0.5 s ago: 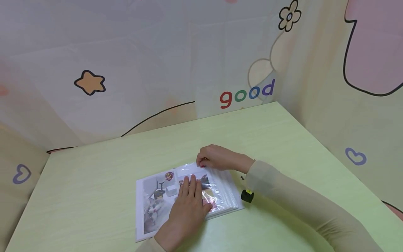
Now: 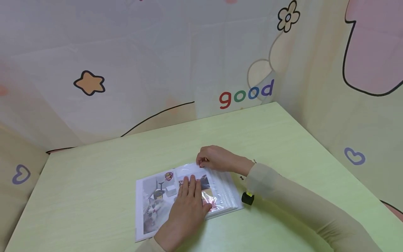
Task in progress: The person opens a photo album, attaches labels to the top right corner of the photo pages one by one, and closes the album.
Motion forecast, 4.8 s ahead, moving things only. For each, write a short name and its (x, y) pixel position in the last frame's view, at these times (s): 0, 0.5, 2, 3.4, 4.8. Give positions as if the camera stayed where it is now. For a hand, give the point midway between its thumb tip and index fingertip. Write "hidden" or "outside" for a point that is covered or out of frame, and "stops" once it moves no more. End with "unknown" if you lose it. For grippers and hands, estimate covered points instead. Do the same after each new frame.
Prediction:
right hand: (201, 163) (204, 157) (207, 170) (205, 171) (205, 168)

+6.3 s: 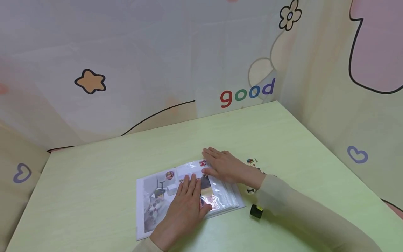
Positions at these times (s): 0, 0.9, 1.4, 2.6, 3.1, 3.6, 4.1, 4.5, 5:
small red sticker: (203, 164) (203, 164) (203, 164) (203, 164) (203, 164) (203, 164) (195, 155) (183, 153) hidden

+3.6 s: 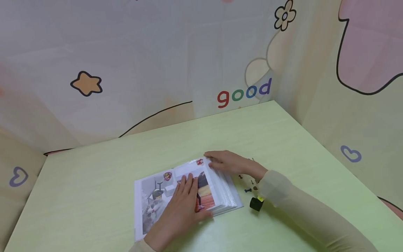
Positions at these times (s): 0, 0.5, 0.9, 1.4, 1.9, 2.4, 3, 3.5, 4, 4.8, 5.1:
small red sticker: (200, 162) (193, 156) (180, 153) hidden hidden hidden hidden hidden hidden hidden hidden
left hand: (206, 189) (204, 186) (189, 180) (165, 181) (155, 195) (152, 202) (156, 208) (157, 206) (161, 201) (176, 181) (188, 177)
right hand: (208, 157) (205, 161) (206, 163) (207, 163) (207, 163) (207, 163) (207, 164) (207, 164) (209, 163) (235, 156) (244, 157)

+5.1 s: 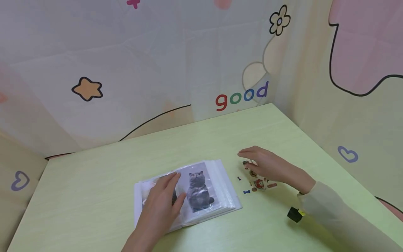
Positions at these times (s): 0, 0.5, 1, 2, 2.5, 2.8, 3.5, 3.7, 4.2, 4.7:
left hand: (186, 179) (211, 176) (232, 174) (244, 179) stops
right hand: (242, 159) (249, 162) (250, 168) (250, 171) (252, 173) (252, 173) (255, 170) (256, 171) (258, 173) (260, 174)

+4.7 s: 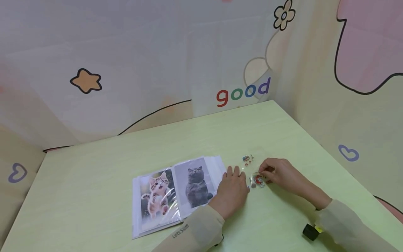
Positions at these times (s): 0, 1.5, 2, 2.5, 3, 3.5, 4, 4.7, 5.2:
small yellow-brown cartoon sticker: (259, 174) (262, 174) (260, 170) (249, 165) (236, 163) (222, 163) (206, 162) (183, 163) (170, 166)
left hand: (245, 177) (244, 180) (240, 177) (219, 175) (195, 174) (178, 178) (168, 181) (166, 182) (167, 185)
right hand: (259, 172) (263, 171) (261, 168) (250, 162) (237, 159) (223, 158) (208, 157) (187, 159) (174, 160)

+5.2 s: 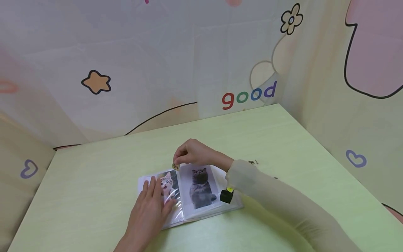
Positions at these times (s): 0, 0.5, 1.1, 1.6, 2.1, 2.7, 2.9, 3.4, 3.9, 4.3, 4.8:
small yellow-brown cartoon sticker: (175, 167) (172, 171) (171, 174) stops
left hand: (172, 185) (171, 187) (171, 188) (173, 189) (175, 189) (184, 188) stops
right hand: (179, 161) (174, 164) (174, 168) (174, 169) (175, 163) (177, 181) (177, 181) (177, 178) (178, 174) (179, 177) (177, 174)

